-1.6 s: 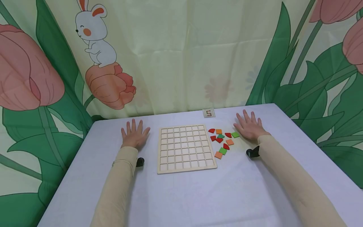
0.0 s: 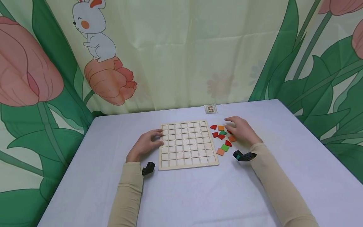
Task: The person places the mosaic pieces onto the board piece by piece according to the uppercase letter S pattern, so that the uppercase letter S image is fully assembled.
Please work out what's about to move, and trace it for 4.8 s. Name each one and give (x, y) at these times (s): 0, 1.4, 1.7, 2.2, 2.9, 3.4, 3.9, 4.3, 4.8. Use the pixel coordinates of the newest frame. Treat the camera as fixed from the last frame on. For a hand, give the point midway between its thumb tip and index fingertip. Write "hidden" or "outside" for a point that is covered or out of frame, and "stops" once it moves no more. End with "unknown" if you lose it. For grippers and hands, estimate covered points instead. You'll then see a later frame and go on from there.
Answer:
red quarter-circle mosaic piece: (213, 127) (214, 126) (214, 124) (209, 121) (200, 128) (199, 128) stops
right hand: (227, 123) (214, 128) (214, 125) (209, 123) (201, 130) stops

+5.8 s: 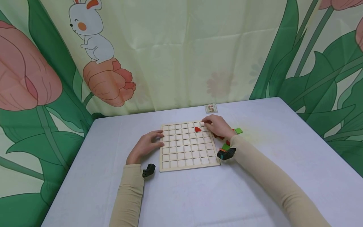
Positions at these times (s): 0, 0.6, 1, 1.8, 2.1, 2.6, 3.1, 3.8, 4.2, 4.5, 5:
red quarter-circle mosaic piece: (198, 130) (197, 129) (197, 128) (192, 130) stops
right hand: (205, 124) (198, 130) (198, 129) (194, 128) (192, 130) (192, 129) (217, 125) (228, 127) (225, 128) stops

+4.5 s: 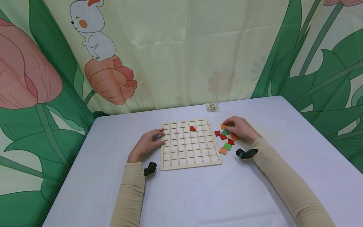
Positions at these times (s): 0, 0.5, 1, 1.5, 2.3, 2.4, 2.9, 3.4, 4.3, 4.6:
orange square mosaic piece: (223, 126) (223, 126) (223, 125) (211, 123) (187, 129) stops
right hand: (226, 126) (225, 126) (224, 125) (211, 123) (187, 129) (186, 129) (187, 129) (187, 129) (217, 122) (237, 127)

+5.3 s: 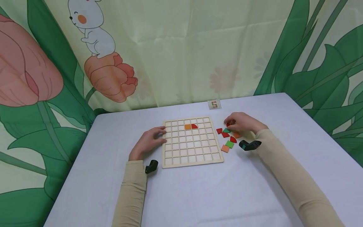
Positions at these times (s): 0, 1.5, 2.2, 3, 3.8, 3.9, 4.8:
red quarter-circle mosaic piece: (229, 124) (224, 125) (222, 120) (218, 124) (216, 124) (216, 124) (182, 126)
right hand: (228, 126) (225, 126) (222, 122) (219, 124) (217, 124) (217, 124) (183, 127)

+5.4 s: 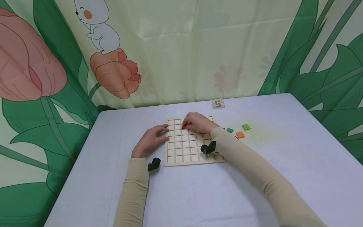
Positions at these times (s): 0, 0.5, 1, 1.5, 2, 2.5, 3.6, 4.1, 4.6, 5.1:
light green square mosaic piece: (246, 127) (246, 127) (246, 127) (246, 127) (245, 128) (243, 126) (231, 123) (200, 126) (187, 131) (185, 132)
right hand: (185, 127) (186, 127) (200, 121) (244, 121) (246, 128) (244, 128) (232, 123) (200, 128) (188, 132) (186, 131)

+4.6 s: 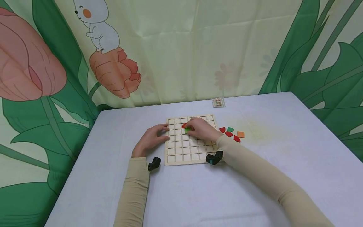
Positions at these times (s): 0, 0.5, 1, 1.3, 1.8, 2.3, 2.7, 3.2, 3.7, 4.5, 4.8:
teal green mosaic piece: (230, 129) (230, 129) (230, 129) (230, 129) (230, 129) (230, 129) (228, 129) (229, 127) (225, 124) (185, 136) (185, 136)
right hand: (188, 131) (186, 130) (185, 131) (186, 130) (217, 123) (236, 128) (229, 129) (230, 127) (227, 125) (187, 138) (187, 137)

